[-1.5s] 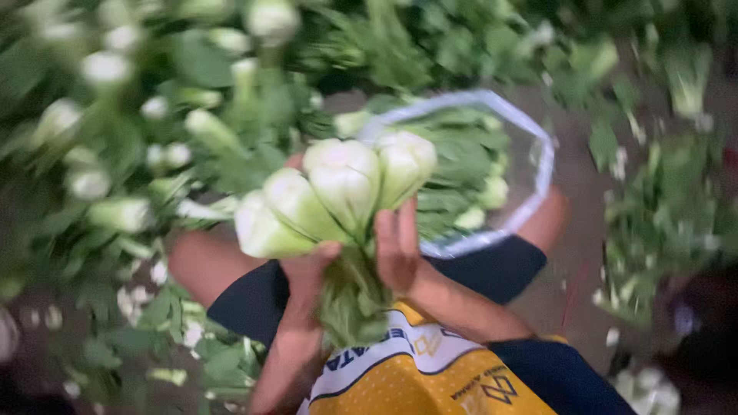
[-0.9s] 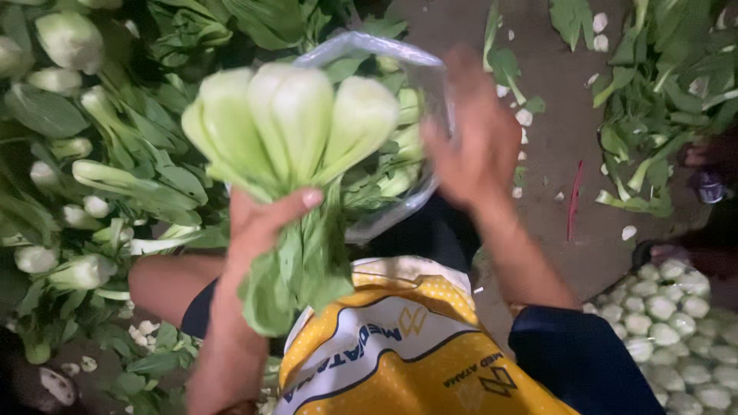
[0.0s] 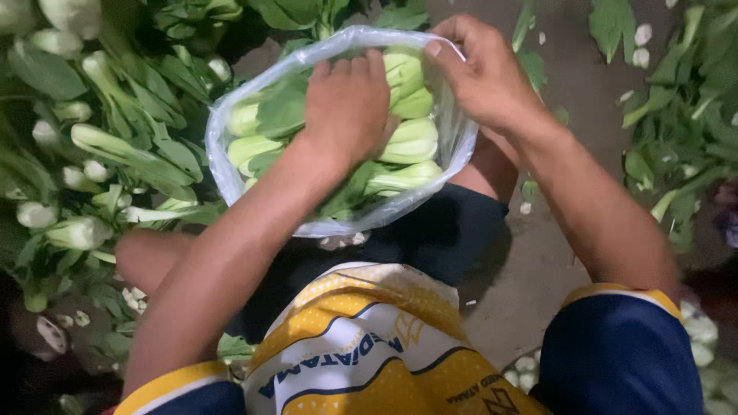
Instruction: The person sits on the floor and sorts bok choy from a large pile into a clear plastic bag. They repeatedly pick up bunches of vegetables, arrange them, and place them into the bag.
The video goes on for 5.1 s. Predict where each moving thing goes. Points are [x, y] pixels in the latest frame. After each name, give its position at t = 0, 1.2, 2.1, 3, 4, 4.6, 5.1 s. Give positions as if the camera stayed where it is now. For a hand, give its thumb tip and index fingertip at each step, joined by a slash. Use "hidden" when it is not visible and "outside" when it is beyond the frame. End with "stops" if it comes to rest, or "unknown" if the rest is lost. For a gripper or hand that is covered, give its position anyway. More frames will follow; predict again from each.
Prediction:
clear plastic bag: [343, 133] [345, 121] [349, 119] [330, 79] stops
bunch of bok choy: [363, 133] [353, 117] [357, 108] [172, 118] stops
bunch of bok choy: hidden hidden hidden outside [159, 230] [121, 225] [108, 246]
left hand: [401, 118]/[375, 47] [415, 181]/[418, 149] [415, 58]/[385, 30] [233, 194]/[215, 171] [160, 219]/[138, 210] [126, 214]/[100, 204] [95, 243]/[89, 225]
right hand: [428, 49]/[427, 44] [456, 119]/[461, 111] [430, 5]/outside outside [73, 41]/outside [78, 86]/[40, 63] [120, 44]/[82, 45]

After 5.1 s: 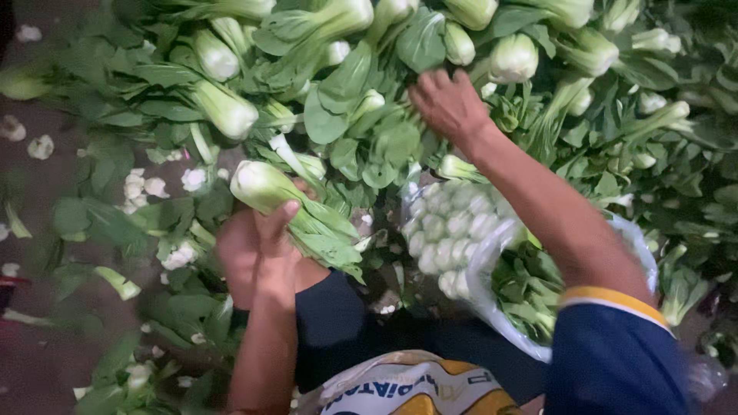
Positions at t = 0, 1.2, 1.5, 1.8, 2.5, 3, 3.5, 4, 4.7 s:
bunch of bok choy: [291, 211] [327, 195] [326, 204] [320, 200] [319, 197] [294, 199] [285, 195] [280, 210] [277, 207]
left hand: [294, 205]/[285, 176] [349, 193]/[321, 157] [346, 209]/[319, 171] [324, 201]/[298, 165] [319, 203]/[296, 174] [310, 210]/[293, 176] [291, 208]/[279, 174] [279, 224]/[264, 198] [276, 222]/[265, 193]
right hand: [435, 107]/[416, 82] [435, 127]/[463, 84] [348, 184]/[345, 150] [354, 75]/[383, 45] [355, 200]/[360, 159] [358, 168]/[359, 139] [374, 126]/[374, 99] [411, 102]/[436, 79] [516, 108]/[517, 84]

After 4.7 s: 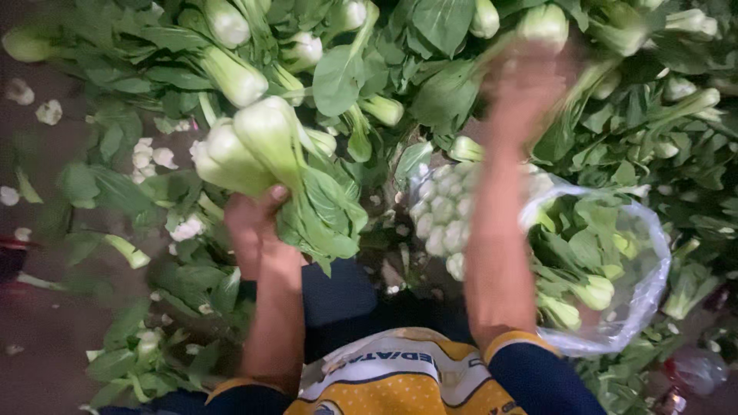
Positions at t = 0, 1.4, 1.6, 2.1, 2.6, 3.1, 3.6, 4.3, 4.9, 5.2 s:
clear plastic bag: [559, 256] [559, 256] [545, 261] [542, 268] [542, 255] [546, 256] [552, 259] [560, 265] [539, 258] [549, 263]
bunch of bok choy: [280, 175] [638, 324] [657, 323] [519, 276] [545, 275] [566, 271] [561, 259] [566, 255] [552, 266] [542, 268]
left hand: [279, 190]/[269, 161] [617, 379]/[620, 301] [516, 241]/[506, 204] [536, 236]/[515, 221] [573, 195]/[570, 184] [579, 193]/[577, 183] [582, 204]/[584, 172] [514, 283]/[516, 255] [574, 190]/[567, 182] [594, 200]/[593, 191]
right hand: [537, 81]/[540, 55] [638, 375]/[687, 323] [666, 374]/[692, 312] [533, 329]/[551, 236] [584, 231]/[591, 203] [556, 251]/[577, 227] [528, 283]/[537, 257] [507, 293]/[523, 265] [536, 252]/[557, 220] [557, 220]/[573, 193]

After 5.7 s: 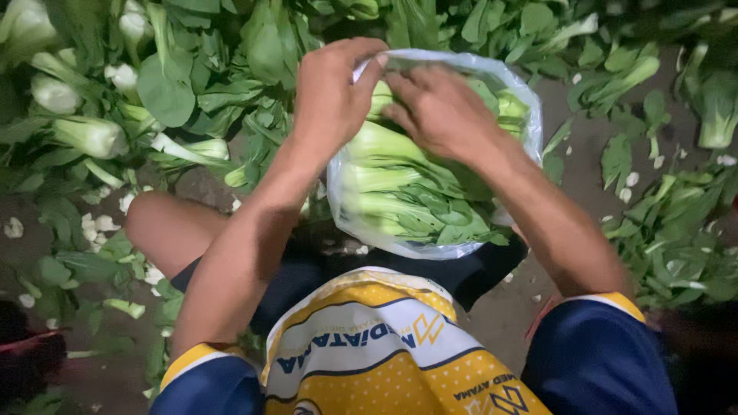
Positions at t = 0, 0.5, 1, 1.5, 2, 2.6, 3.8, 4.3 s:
clear plastic bag: [435, 153] [440, 162] [444, 171] [452, 137] [465, 128] stops
bunch of bok choy: [417, 167] [426, 144] stops
bunch of bok choy: hidden hidden hidden hidden hidden [208, 163] [181, 138] [123, 189]
left hand: [381, 57]/[382, 44] [389, 130]/[397, 77] [424, 231]/[446, 143] [418, 217]/[454, 125] [252, 136]/[257, 136] [224, 158]/[207, 132] [204, 140]/[185, 102] [145, 191]/[111, 164]
right hand: [386, 118]/[385, 78] [472, 129]/[494, 91] [571, 173]/[591, 149] [541, 69]/[553, 73] [331, 248]/[324, 237] [260, 148]/[262, 128] [257, 143]/[281, 101] [73, 123]/[92, 93]

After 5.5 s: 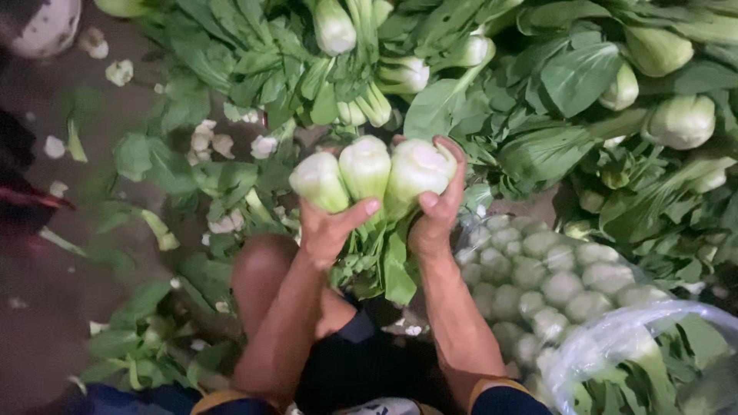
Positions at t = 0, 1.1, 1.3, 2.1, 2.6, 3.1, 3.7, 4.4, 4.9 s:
clear plastic bag: [600, 323] [600, 323] [600, 323] [600, 323] [590, 367] [587, 359] [608, 384] [633, 399] [647, 393]
bunch of bok choy: [375, 202] [327, 189] [406, 228] outside outside [587, 402] [588, 393] [595, 405] [593, 391]
left hand: [377, 202]/[344, 151] [328, 245]/[315, 197] [425, 275]/[420, 214] outside outside outside/[649, 409] outside/[697, 393] outside/[720, 407] outside/[700, 408]
right hand: [426, 194]/[439, 140] [612, 215]/[676, 193] [698, 341]/outside outside outside outside outside outside outside

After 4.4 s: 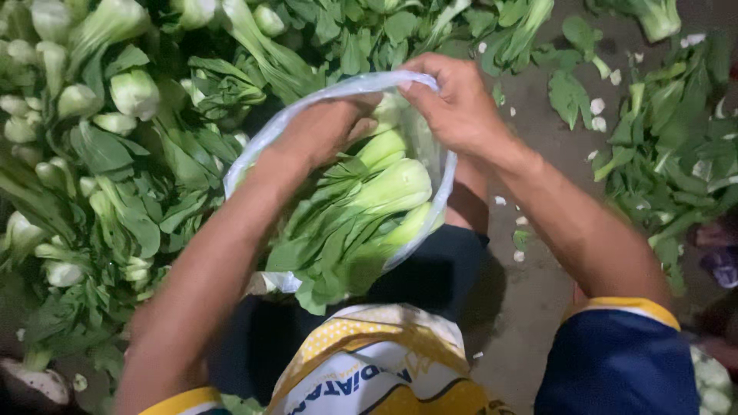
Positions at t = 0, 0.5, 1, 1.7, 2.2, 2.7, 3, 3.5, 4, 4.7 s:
clear plastic bag: [343, 179] [337, 167] [344, 172] [357, 160] [337, 178] [321, 166] [327, 154] [318, 164] stops
bunch of bok choy: [357, 205] [362, 194] [359, 181] [344, 170] [344, 170] [344, 170] [344, 170] [344, 170] [344, 170] hidden
left hand: [375, 123]/[376, 106] [409, 159]/[393, 114] [413, 191]/[391, 135] [267, 209]/[250, 203] [226, 225]/[178, 199] [138, 165]/[193, 145] [196, 173]/[244, 175] [161, 354]/[151, 331] [69, 256]/[80, 258] [41, 159]/outside
right hand: [400, 83]/[397, 75] [429, 155]/[455, 99] [449, 176]/[439, 174] [425, 116]/[421, 110] [391, 122]/[382, 90] [313, 227]/[286, 169] [294, 228]/[251, 162] [214, 249]/[216, 237] [41, 194]/[57, 167] [94, 19]/[129, 23]

